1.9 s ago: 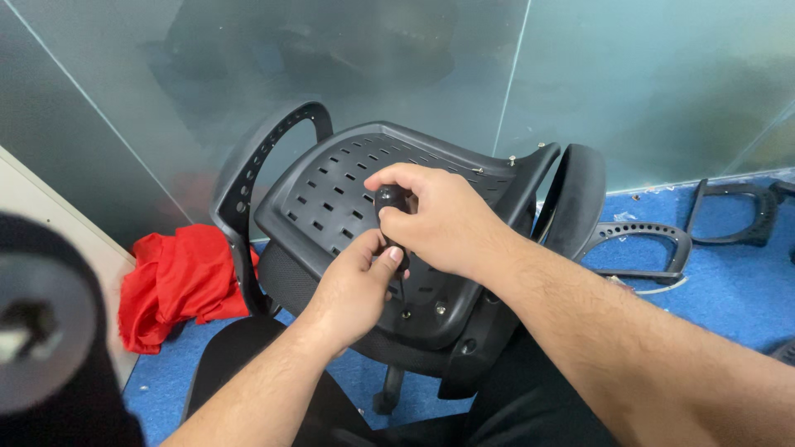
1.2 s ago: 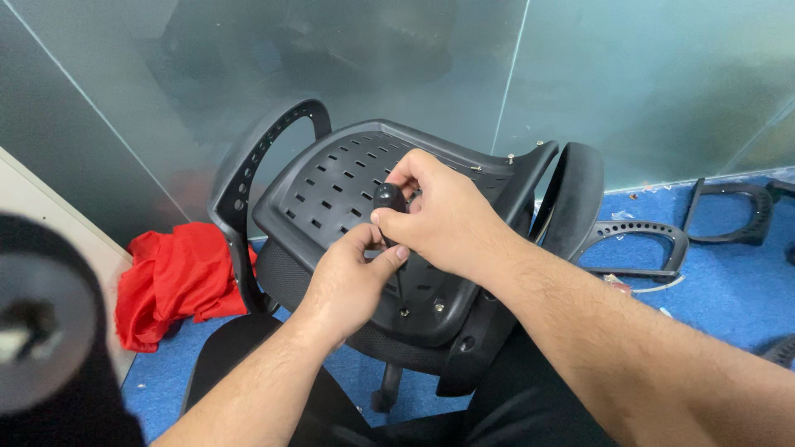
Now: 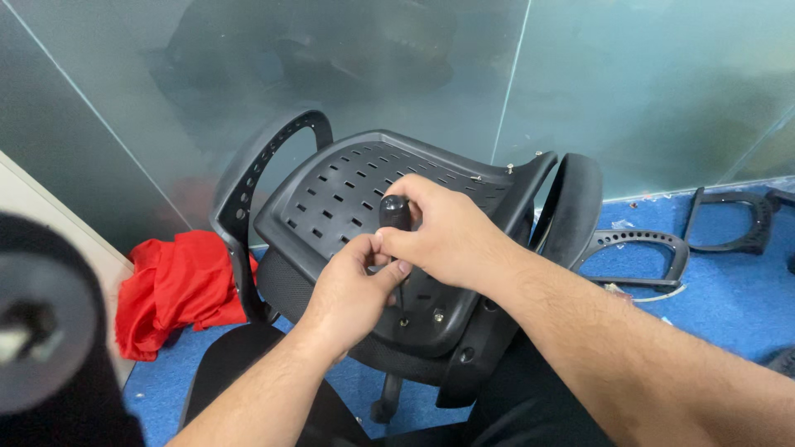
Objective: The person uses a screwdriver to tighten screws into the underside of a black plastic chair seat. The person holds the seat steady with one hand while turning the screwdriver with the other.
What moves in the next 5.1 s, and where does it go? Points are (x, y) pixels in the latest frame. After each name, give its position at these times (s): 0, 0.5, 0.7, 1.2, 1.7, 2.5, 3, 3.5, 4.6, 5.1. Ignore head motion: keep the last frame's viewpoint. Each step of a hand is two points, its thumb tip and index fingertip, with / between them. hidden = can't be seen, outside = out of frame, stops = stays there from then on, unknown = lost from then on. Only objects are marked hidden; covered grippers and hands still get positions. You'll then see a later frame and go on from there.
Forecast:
black-handled screwdriver: (399, 252) (454, 218) (491, 209) (492, 222) (453, 236) (467, 213) (431, 223) (446, 211) (475, 221) (484, 235)
black plastic swivel chair: (385, 232) (385, 232) (385, 232) (396, 232) (394, 230) (394, 232) (393, 231) (396, 227) stops
left hand: (407, 267)/(401, 260) (434, 271)/(422, 283) (478, 295)/(471, 287) (504, 329)/(493, 284) (478, 334)/(460, 293) (424, 294)/(400, 298) (446, 318)/(413, 287) (428, 291)/(399, 275) (443, 305)/(416, 310) (410, 285)/(389, 288)
right hand: (380, 241)/(387, 214) (447, 183)/(476, 161) (504, 157)/(525, 161) (517, 180)/(514, 195) (479, 192)/(474, 202) (504, 173)/(501, 185) (465, 190)/(461, 197) (492, 181)/(478, 189) (503, 197)/(512, 196) (497, 192)/(506, 186)

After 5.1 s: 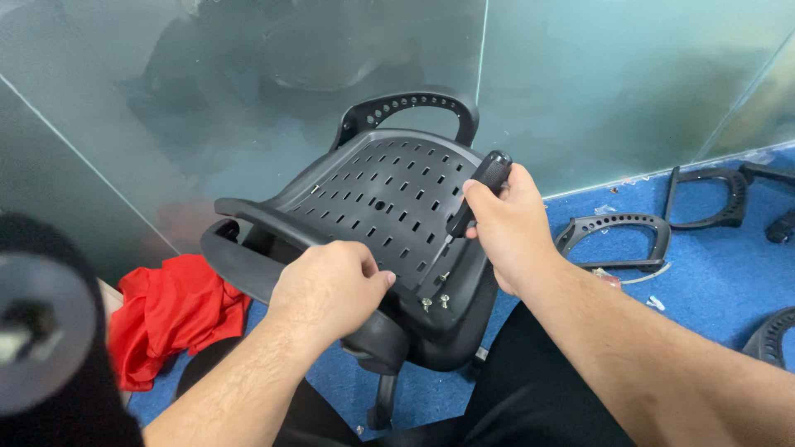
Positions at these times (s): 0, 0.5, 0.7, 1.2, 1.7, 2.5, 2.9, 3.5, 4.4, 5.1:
black-handled screwdriver: (457, 226) (452, 226) (451, 229) (450, 231) (429, 237) (415, 234) (412, 237) (406, 233) (399, 237) (398, 231)
left hand: (389, 279)/(369, 285) (404, 326)/(398, 295) (404, 325)/(396, 296) (404, 324)/(395, 297) (401, 337)/(391, 301) (419, 253)/(417, 242) (420, 248)/(407, 244) (411, 241)/(406, 234) (420, 247)/(393, 226) (409, 242)/(416, 241)
right hand: (466, 183)/(474, 178) (462, 178)/(470, 171) (461, 183)/(467, 176) (457, 187)/(464, 178) (420, 197)/(429, 167) (433, 185)/(413, 159) (403, 194)/(416, 179) (398, 188)/(388, 163) (383, 211)/(400, 193) (407, 197)/(377, 156)

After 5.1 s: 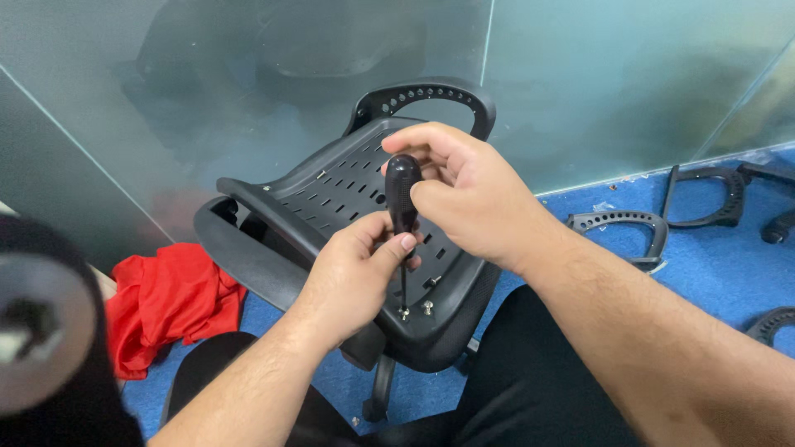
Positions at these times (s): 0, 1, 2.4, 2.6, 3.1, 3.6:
left hand: (415, 238)/(422, 236) (416, 244)/(406, 230) (398, 231)/(417, 234) (415, 239)/(414, 219) (416, 245)/(418, 221) (430, 228)/(432, 214)
right hand: (414, 191)/(385, 148) (397, 199)/(407, 178) (398, 201)/(379, 177) (375, 210)/(391, 193) (381, 208)/(403, 186) (391, 202)/(419, 180)

